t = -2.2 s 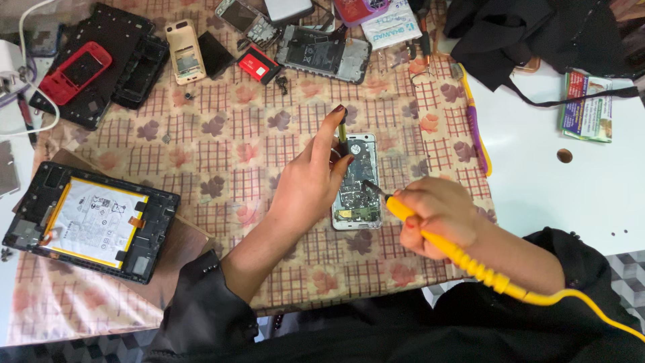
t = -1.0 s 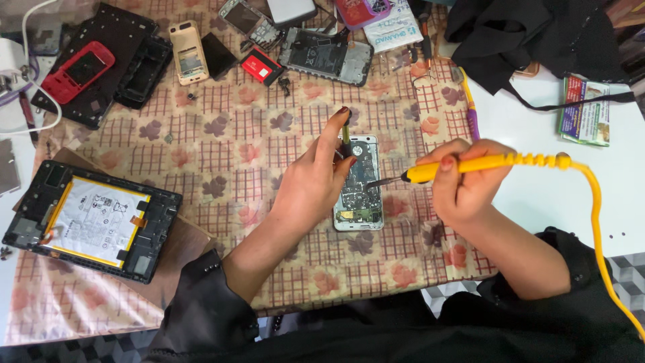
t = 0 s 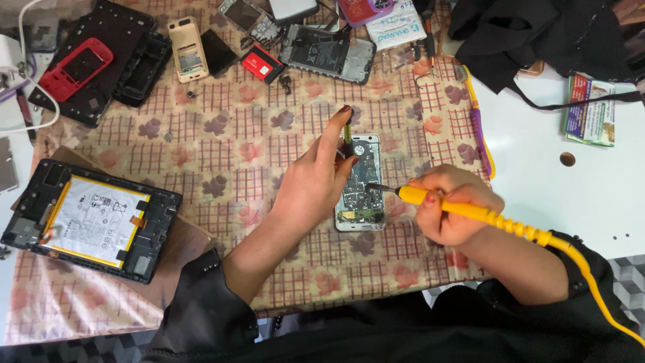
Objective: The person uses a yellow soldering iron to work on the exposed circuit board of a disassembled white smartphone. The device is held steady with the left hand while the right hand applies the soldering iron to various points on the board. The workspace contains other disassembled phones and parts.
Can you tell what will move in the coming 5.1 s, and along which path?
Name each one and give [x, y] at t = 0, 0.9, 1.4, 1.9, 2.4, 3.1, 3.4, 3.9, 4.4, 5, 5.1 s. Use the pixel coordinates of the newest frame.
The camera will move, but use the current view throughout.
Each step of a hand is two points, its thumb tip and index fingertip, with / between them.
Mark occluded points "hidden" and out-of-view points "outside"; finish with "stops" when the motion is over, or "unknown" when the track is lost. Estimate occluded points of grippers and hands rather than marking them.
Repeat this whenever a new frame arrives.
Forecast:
yellow soldering iron: [459, 209] [462, 143] [464, 144] [476, 137] [468, 152] [468, 162] [465, 169] [458, 188] [467, 155] [460, 179] [461, 180]
right hand: [428, 190]/[450, 189] [439, 147]/[464, 136] [438, 152]/[470, 135] [457, 139]/[489, 123] [437, 158]/[438, 152] [435, 161]/[436, 162] [431, 167]/[433, 167] [420, 185]/[428, 179] [437, 150]/[438, 156] [425, 172]/[430, 169] [424, 173]/[430, 170]

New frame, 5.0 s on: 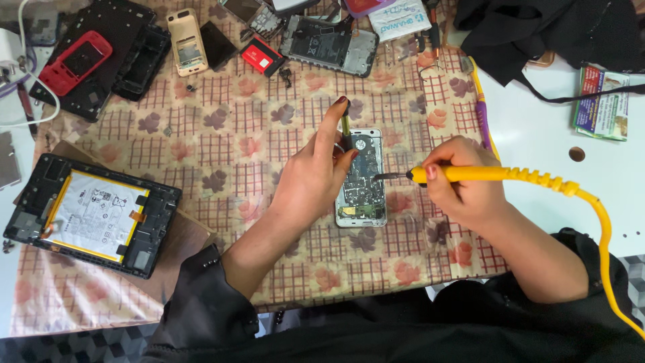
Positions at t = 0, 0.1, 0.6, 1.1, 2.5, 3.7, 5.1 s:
yellow soldering iron: [464, 173] [464, 174] [462, 186] [454, 211] [468, 179] [470, 177] [460, 226]
right hand: [427, 166]/[433, 163] [426, 167]/[433, 164] [423, 179]/[432, 171] [412, 195]/[421, 188] [435, 168]/[438, 167] [438, 166]/[440, 166] [416, 205]/[425, 197]

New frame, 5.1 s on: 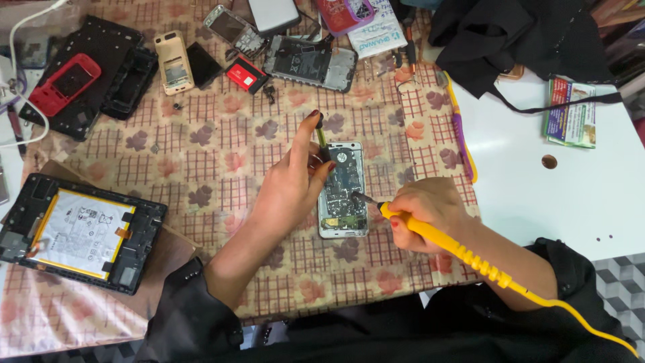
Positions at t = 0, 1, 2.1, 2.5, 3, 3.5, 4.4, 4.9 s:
yellow soldering iron: [431, 234] [432, 201] [435, 185] [415, 251] [426, 219] [423, 222] [426, 217] [419, 227]
right hand: [390, 215]/[398, 207] [401, 190]/[406, 186] [403, 182]/[406, 178] [389, 228]/[394, 222] [390, 206]/[397, 195] [389, 213]/[394, 202] [390, 205]/[395, 196] [385, 217]/[391, 205]

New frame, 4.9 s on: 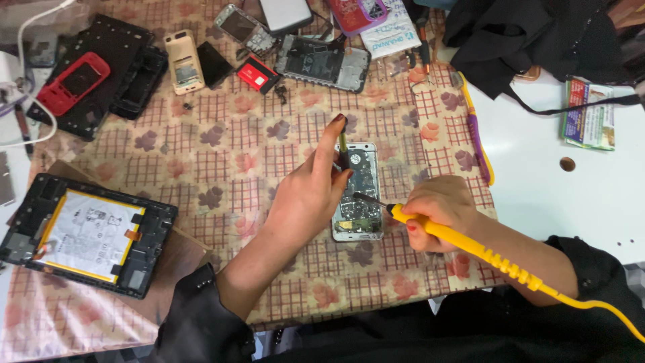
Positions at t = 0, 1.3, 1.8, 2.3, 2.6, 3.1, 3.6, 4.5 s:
yellow soldering iron: [441, 232] [454, 194] [453, 200] [450, 203] [454, 207] [452, 216] stops
right hand: [406, 221]/[411, 208] [419, 187]/[422, 180] [418, 191]/[421, 185] [416, 194]/[421, 187] [418, 196]/[422, 190] [416, 202]/[420, 197] stops

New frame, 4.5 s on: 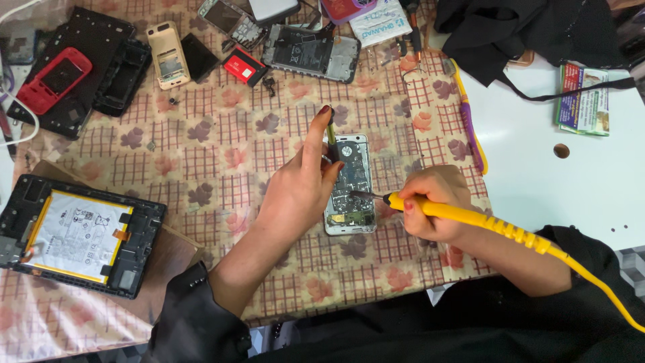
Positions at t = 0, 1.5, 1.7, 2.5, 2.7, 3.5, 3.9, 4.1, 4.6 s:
yellow soldering iron: [442, 211] [441, 200] [441, 201] [435, 220] [443, 189] [436, 224] [437, 212] [432, 222] [428, 225]
right hand: [404, 196]/[408, 192] [406, 192]/[412, 184] [405, 194]/[410, 185] [399, 207]/[402, 198] [410, 181]/[412, 175] [397, 214]/[400, 202] [397, 207]/[401, 197] [392, 214]/[396, 201] [389, 214]/[395, 203]

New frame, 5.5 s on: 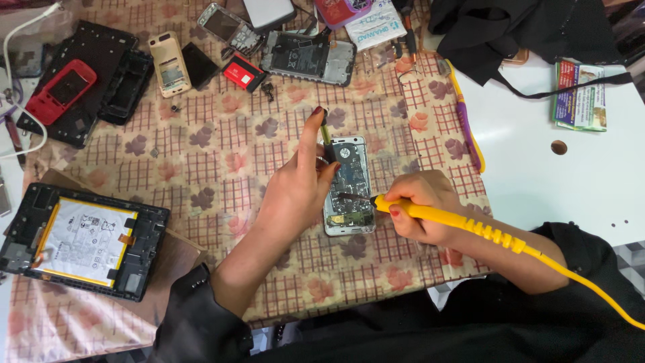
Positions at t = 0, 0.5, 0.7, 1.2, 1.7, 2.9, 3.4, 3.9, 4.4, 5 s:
yellow soldering iron: [428, 214] [422, 225] [420, 228] [417, 231] [415, 234] [431, 208] [421, 216] [420, 220] [422, 220] [427, 204]
right hand: [390, 209]/[393, 196] [382, 217]/[388, 202] [382, 220]/[388, 206] [380, 224]/[385, 210] [378, 224]/[383, 211] [392, 203]/[398, 191] [384, 212]/[390, 196] [383, 214]/[391, 199] [384, 215]/[391, 197] [390, 202]/[395, 190]

